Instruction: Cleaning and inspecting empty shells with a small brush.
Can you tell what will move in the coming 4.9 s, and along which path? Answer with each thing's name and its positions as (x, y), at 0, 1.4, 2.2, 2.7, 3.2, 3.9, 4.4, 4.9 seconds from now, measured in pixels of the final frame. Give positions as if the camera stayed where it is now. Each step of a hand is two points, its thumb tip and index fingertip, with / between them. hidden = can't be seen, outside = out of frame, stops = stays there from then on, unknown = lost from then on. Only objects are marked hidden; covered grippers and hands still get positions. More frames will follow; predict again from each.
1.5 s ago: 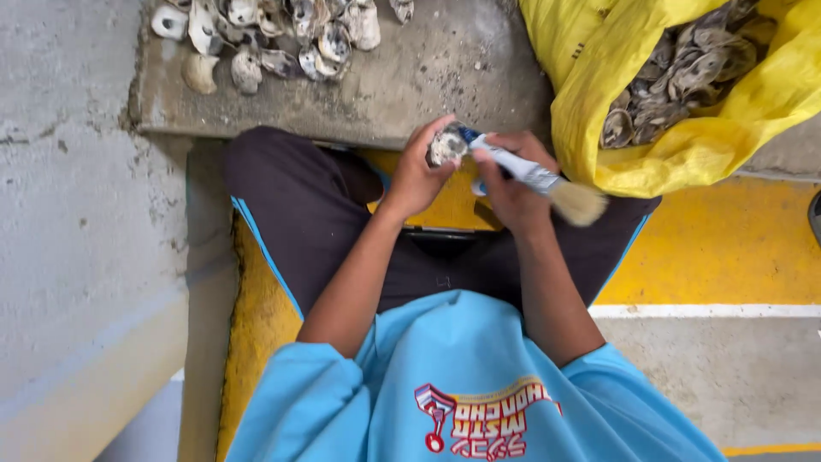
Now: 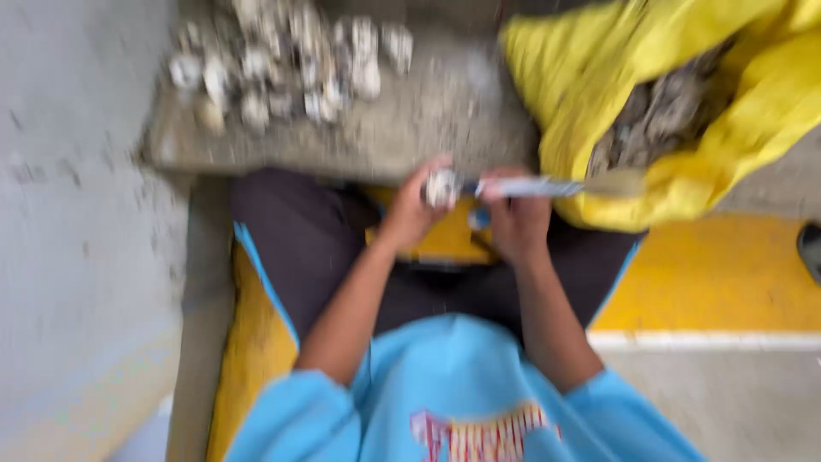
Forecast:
gray and white oyster shell: (440, 189) (423, 187) (425, 177) (419, 181) (429, 184) (436, 183) (431, 177) (443, 195)
small white-handled paintbrush: (549, 187) (464, 202) (456, 200) (488, 151) (539, 174) (491, 182) (486, 179) (499, 192)
left hand: (454, 208)/(447, 170) (439, 209)/(424, 158) (430, 204)/(413, 167) (424, 203)/(406, 163) (437, 208)/(420, 156) (446, 207)/(435, 156) (441, 206)/(430, 157) (445, 213)/(442, 165)
right hand: (472, 200)/(474, 193) (493, 225)/(476, 228) (486, 225)/(473, 231) (498, 204)/(494, 188) (481, 183)/(499, 165) (467, 187)/(477, 173) (462, 185)/(471, 177) (464, 198)/(472, 187)

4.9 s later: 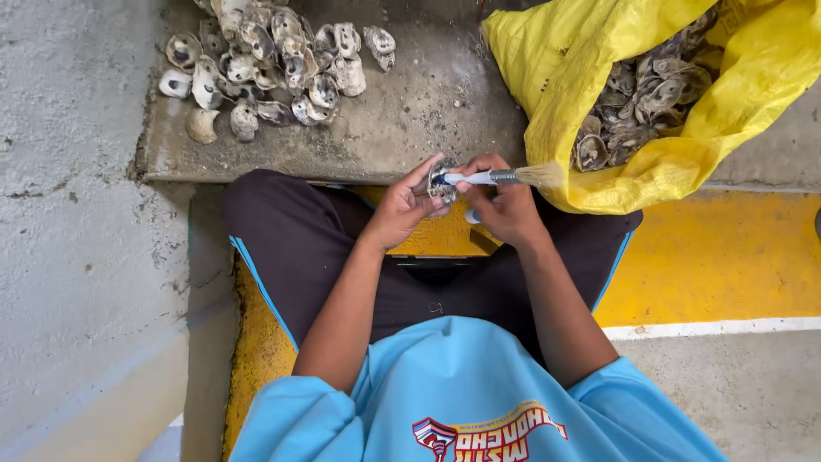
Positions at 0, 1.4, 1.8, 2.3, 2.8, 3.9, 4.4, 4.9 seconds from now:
gray and white oyster shell: (441, 181) (435, 198) (434, 180) (431, 161) (426, 160) (420, 158) (420, 150) (414, 153)
small white-handled paintbrush: (495, 177) (477, 204) (529, 182) (482, 195) (508, 212) (477, 229) (495, 212) (502, 160)
left hand: (443, 198)/(440, 151) (448, 202)/(442, 154) (442, 205)/(434, 161) (408, 160)/(429, 145) (402, 167)/(418, 148) (400, 164)/(413, 146) (401, 160)/(411, 143) (392, 161)/(407, 146)
right hand: (461, 183)/(469, 172) (461, 194)/(468, 182) (464, 192)/(468, 183) (451, 184)/(456, 174) (449, 185)/(453, 176) (438, 193)/(439, 187) (434, 186)/(446, 177) (446, 193)/(451, 181)

